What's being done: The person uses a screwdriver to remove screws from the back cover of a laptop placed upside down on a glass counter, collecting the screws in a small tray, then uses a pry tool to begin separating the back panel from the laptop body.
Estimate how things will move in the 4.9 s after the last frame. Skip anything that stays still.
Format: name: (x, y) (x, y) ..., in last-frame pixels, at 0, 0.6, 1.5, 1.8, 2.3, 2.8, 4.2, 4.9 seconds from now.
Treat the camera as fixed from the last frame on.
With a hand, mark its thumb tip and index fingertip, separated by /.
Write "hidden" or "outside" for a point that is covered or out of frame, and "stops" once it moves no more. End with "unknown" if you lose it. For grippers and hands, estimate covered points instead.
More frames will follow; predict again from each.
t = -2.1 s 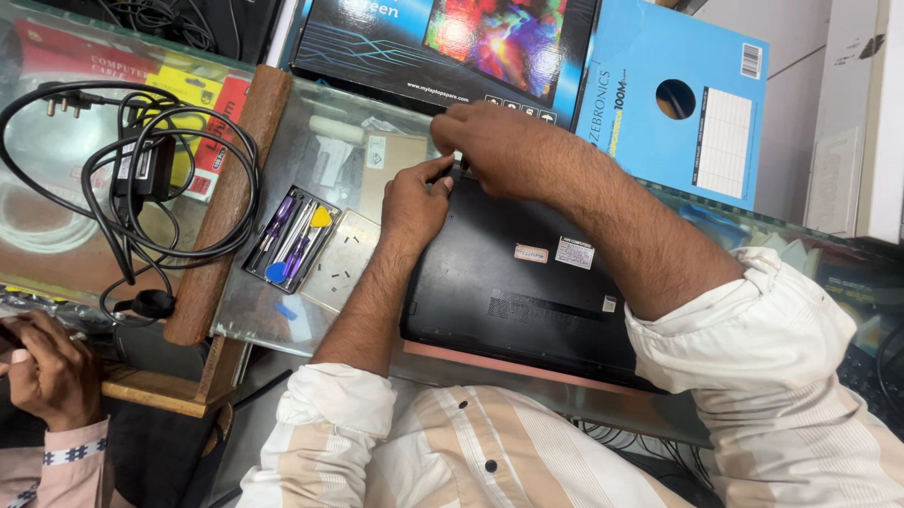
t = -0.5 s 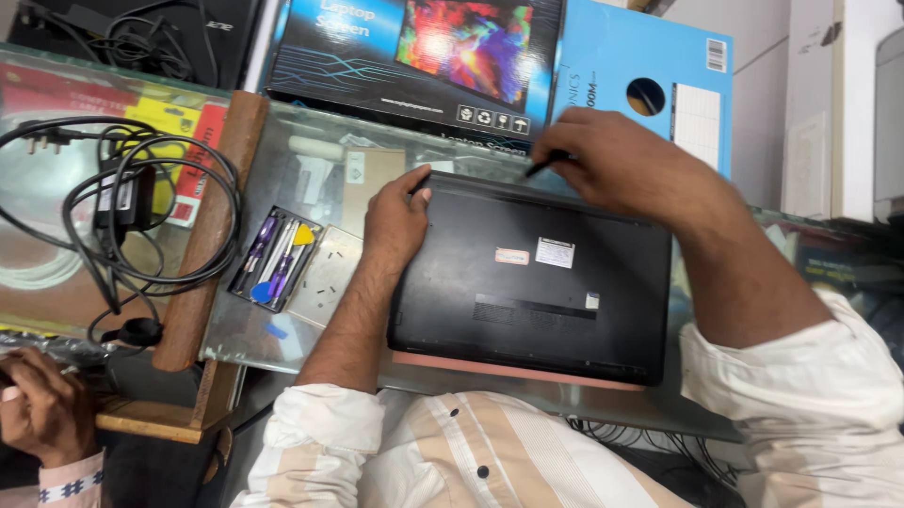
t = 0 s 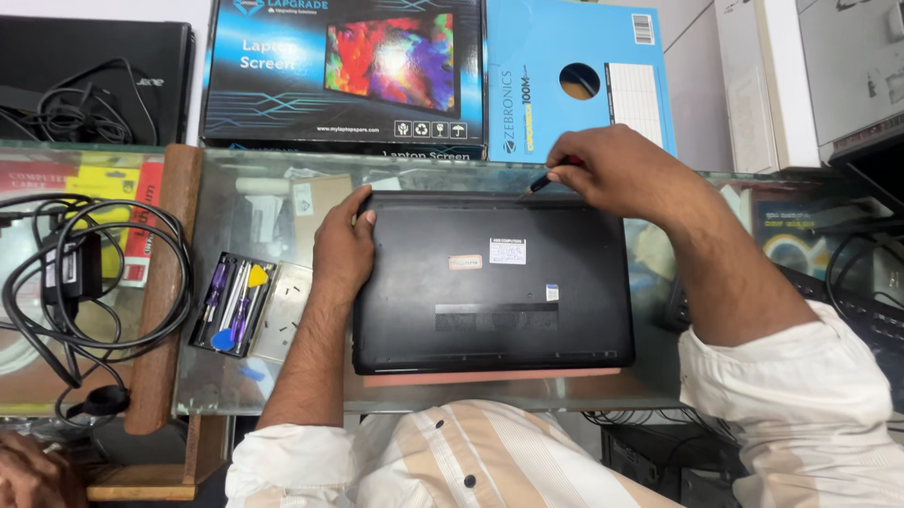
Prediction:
black screwdriver with red cap: (545, 181) (505, 145) (498, 140) (501, 138) (501, 152) (500, 142) (504, 148) (617, 151)
left hand: (373, 209)/(367, 182) (372, 213)/(370, 186) (513, 155)/(510, 153) (516, 140)/(515, 132) (487, 192)/(493, 186) (488, 195)/(489, 188) (485, 195)/(489, 192) (497, 188)/(485, 191)
right hand: (551, 175)/(554, 168) (496, 131)/(523, 137) (490, 135)/(502, 135) (496, 136)/(507, 131) (499, 139)/(499, 128) (500, 143)/(492, 128) (503, 131)/(502, 128) (626, 139)/(632, 135)

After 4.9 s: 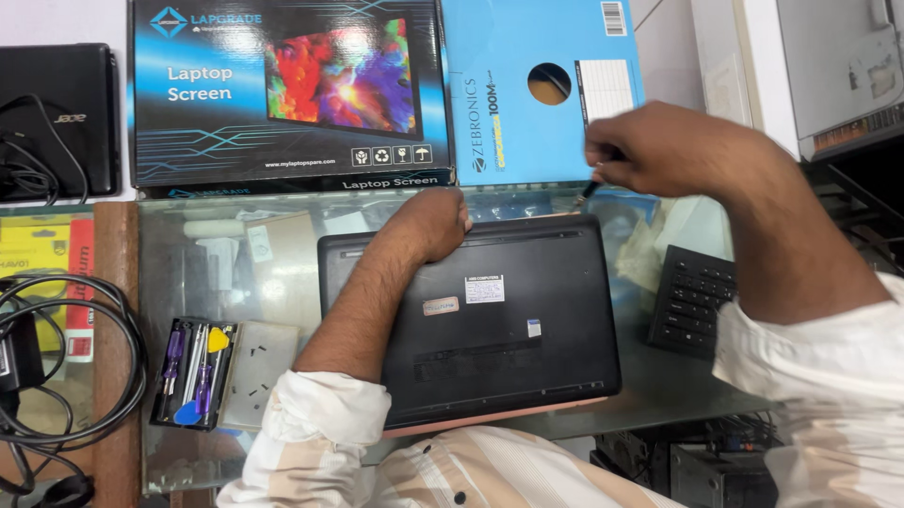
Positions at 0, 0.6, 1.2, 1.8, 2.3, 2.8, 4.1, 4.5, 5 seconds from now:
black screwdriver with red cap: (592, 186) (613, 216) (605, 221) (616, 218) (618, 224) (618, 224) (593, 276) (641, 268) (629, 277)
left hand: (467, 223)/(455, 225) (468, 225)/(458, 211) (277, 330)/(269, 333) (310, 360)/(303, 335) (412, 363)/(395, 310) (415, 362)/(397, 305) (283, 368)/(281, 358) (255, 391)/(244, 364) (365, 389)/(325, 340)
right hand: (601, 175)/(607, 168) (611, 213)/(621, 198) (606, 228)/(596, 203) (616, 222)/(612, 200) (624, 229)/(613, 209) (619, 230)/(614, 205) (605, 289)/(606, 263) (646, 276)/(655, 255) (634, 279)/(642, 263)

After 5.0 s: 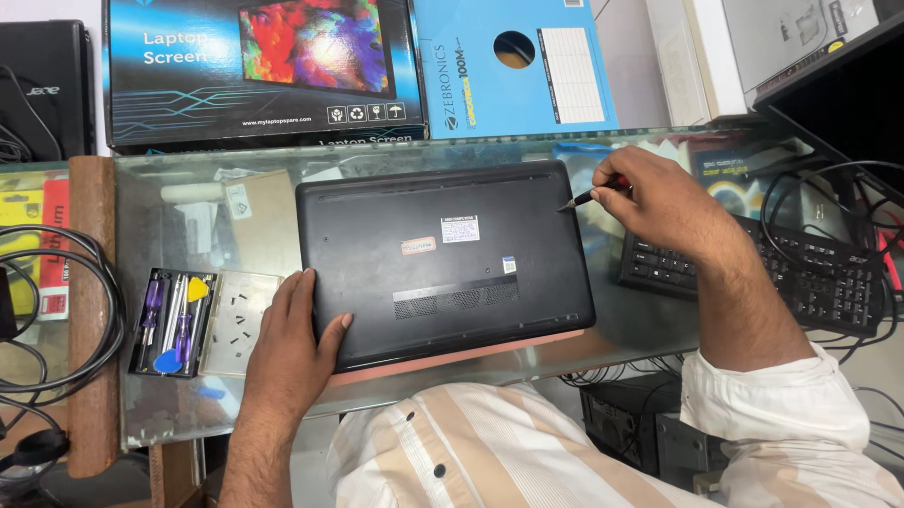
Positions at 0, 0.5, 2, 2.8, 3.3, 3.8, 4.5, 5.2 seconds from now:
black screwdriver with red cap: (592, 195) (586, 289) (588, 309) (589, 311) (587, 313) (543, 320) (534, 321) (535, 323)
right hand: (596, 195)/(602, 182) (590, 299)/(596, 287) (597, 321)/(604, 297) (604, 316)/(608, 299) (601, 323)/(601, 307) (556, 331)/(553, 313) (546, 334)/(538, 309) (556, 338)/(546, 309)

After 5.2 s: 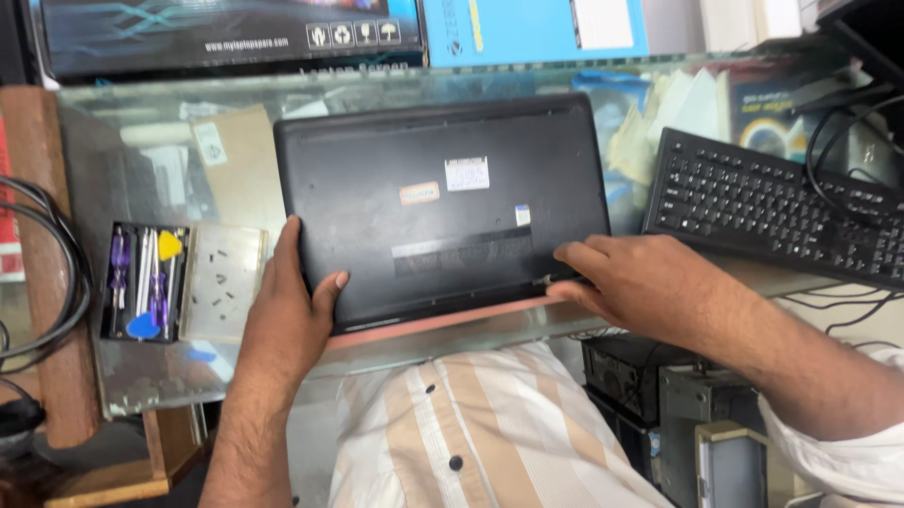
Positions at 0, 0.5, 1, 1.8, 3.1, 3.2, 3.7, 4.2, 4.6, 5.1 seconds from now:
black screwdriver with red cap: (554, 281) (565, 275) (559, 275) (561, 277) (582, 267) (583, 268) (577, 277) stops
left hand: (341, 276)/(287, 222) (342, 275)/(288, 221) (343, 272)/(290, 216) (343, 274)/(288, 221) (441, 269)/(436, 230) (477, 282)/(482, 252) (515, 297)/(521, 270) (518, 294)/(532, 271) stops
right hand: (578, 297)/(566, 265) (580, 294)/(561, 269) (575, 296)/(549, 251) (585, 293)/(557, 260) (616, 283)/(599, 264) (618, 283)/(603, 264) (604, 289)/(587, 269) (599, 289)/(582, 270) (602, 290)/(584, 270) (609, 291)/(589, 270)

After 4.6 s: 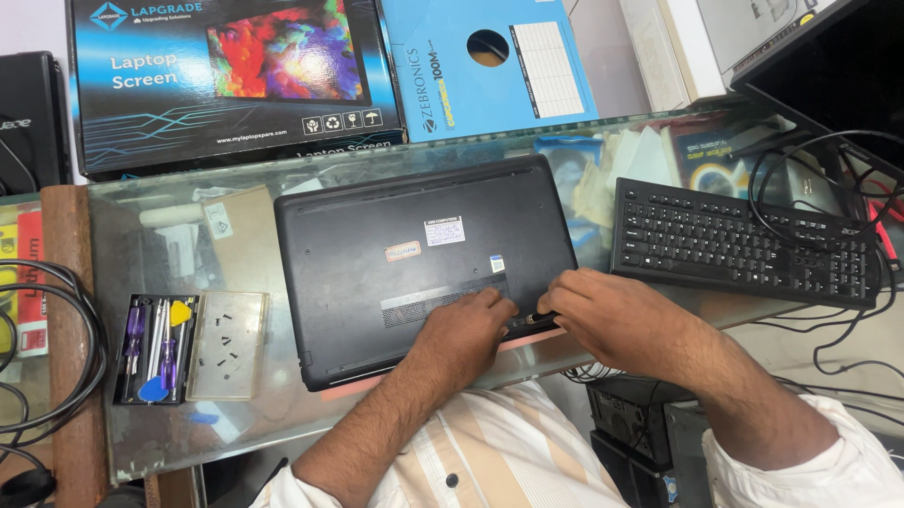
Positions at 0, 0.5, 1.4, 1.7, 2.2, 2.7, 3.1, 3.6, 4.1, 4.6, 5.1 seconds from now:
black screwdriver with red cap: (542, 317) (543, 317) (590, 313) (605, 304) (607, 303) (606, 305) (569, 318) (552, 320) (556, 321) (584, 305) (564, 334)
left hand: (497, 334)/(508, 314) (501, 334)/(510, 314) (521, 335)/(527, 329) (516, 343)/(528, 333) (513, 329)/(516, 322) (514, 330)/(513, 328) (505, 333)/(500, 322) (502, 355)/(504, 336) (508, 361)/(512, 328) (507, 356)/(513, 327) (505, 354)/(513, 326)
right hand: (566, 326)/(548, 309) (571, 325)/(551, 308) (609, 328)/(600, 308) (629, 321)/(623, 299) (627, 320)/(618, 297) (623, 320)/(618, 299) (588, 332)/(580, 313) (577, 335)/(561, 312) (577, 333)/(566, 313) (569, 302)/(559, 308) (548, 325)/(521, 324)

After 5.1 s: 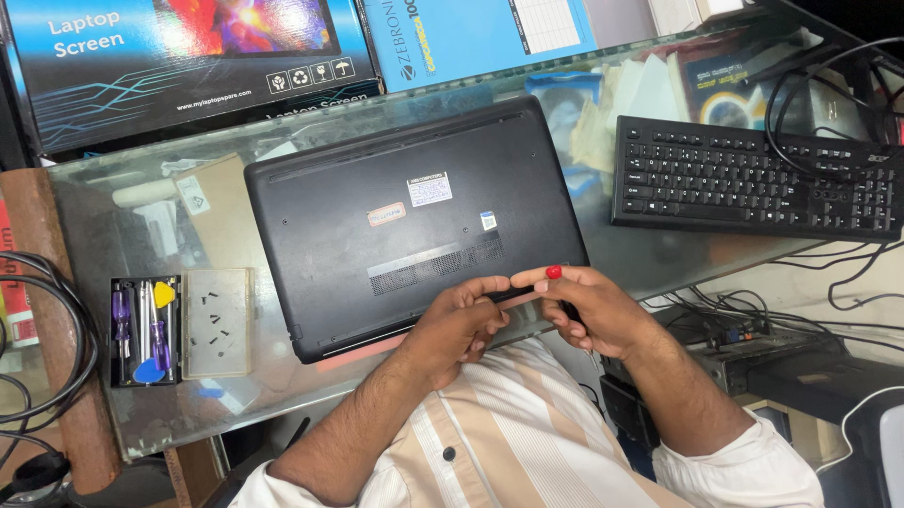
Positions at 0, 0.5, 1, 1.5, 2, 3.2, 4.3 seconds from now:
black screwdriver with red cap: (561, 291) (556, 280) (400, 273) (294, 287) (629, 221) (609, 218) (607, 217)
left hand: (499, 315)/(508, 286) (487, 298)/(497, 262) (324, 314)/(326, 262) (202, 351)/(192, 316) (295, 269)/(251, 232) (272, 153)/(255, 169) (381, 137)/(345, 141)
right hand: (543, 283)/(516, 282) (540, 264)/(504, 261) (360, 254)/(331, 259) (247, 278)/(237, 284) (604, 219)/(593, 209) (582, 222)/(575, 220) (580, 223)/(574, 219)

